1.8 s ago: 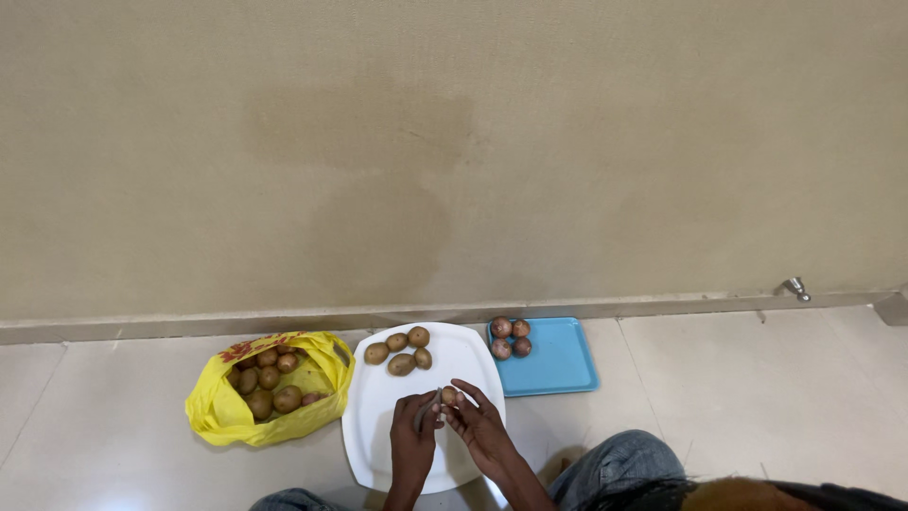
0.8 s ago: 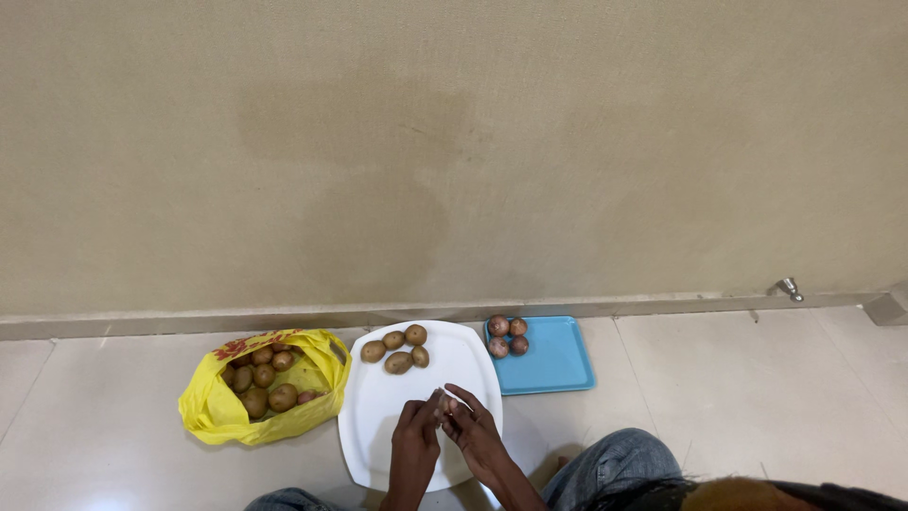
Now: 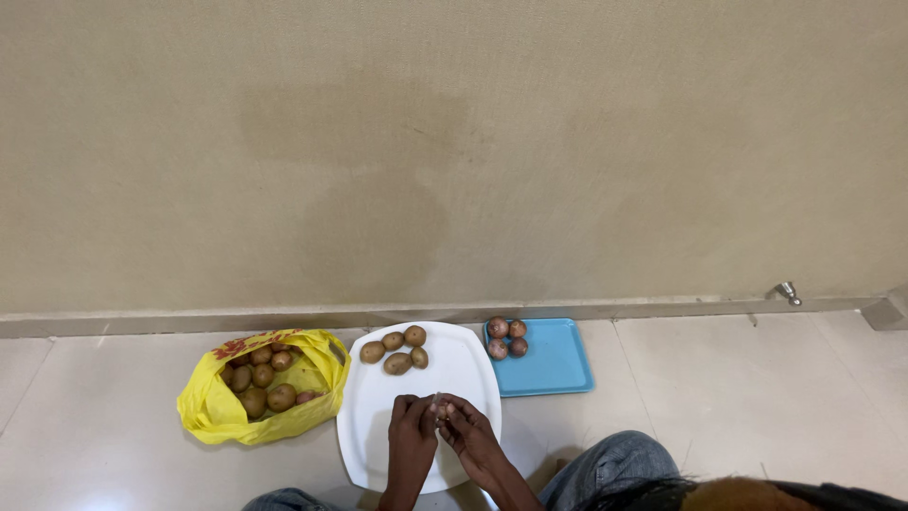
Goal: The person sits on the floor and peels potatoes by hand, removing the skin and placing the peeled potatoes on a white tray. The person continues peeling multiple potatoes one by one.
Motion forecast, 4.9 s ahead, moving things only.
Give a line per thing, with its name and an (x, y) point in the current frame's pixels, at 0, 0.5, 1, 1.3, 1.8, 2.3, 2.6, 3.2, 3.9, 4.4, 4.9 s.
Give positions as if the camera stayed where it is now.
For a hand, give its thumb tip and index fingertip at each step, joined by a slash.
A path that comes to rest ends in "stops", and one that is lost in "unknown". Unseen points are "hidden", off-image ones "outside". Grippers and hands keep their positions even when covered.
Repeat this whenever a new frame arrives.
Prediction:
left hand: (430, 407)/(434, 399) (434, 406)/(442, 394) (439, 417)/(445, 396) (429, 409)/(435, 398) (429, 416)/(437, 395) (440, 423)/(452, 403) (435, 412)/(444, 397) (439, 425)/(453, 404) (427, 412)/(434, 400) stops

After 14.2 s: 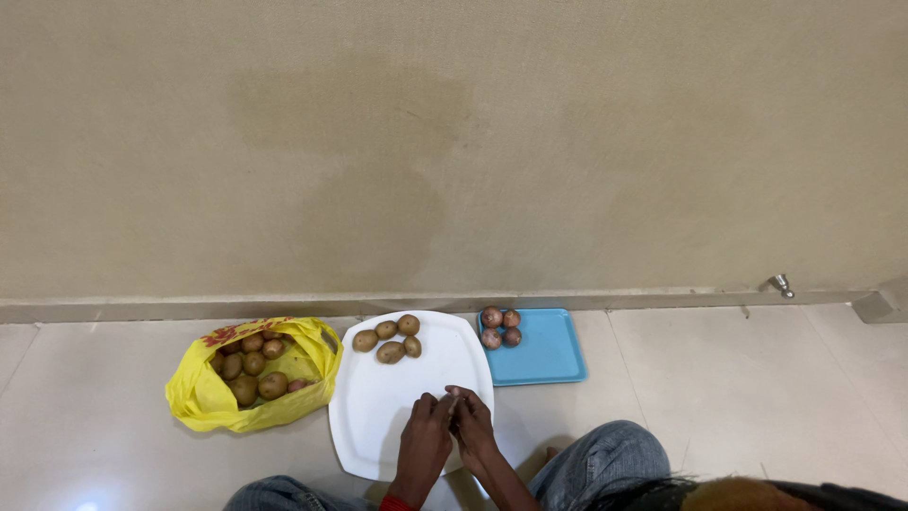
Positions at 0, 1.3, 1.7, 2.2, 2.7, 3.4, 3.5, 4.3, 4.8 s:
left hand: (443, 416)/(451, 397) (441, 414)/(451, 391) (431, 404)/(437, 388) (440, 414)/(447, 391) (446, 413)/(454, 388) (428, 401)/(432, 390) stops

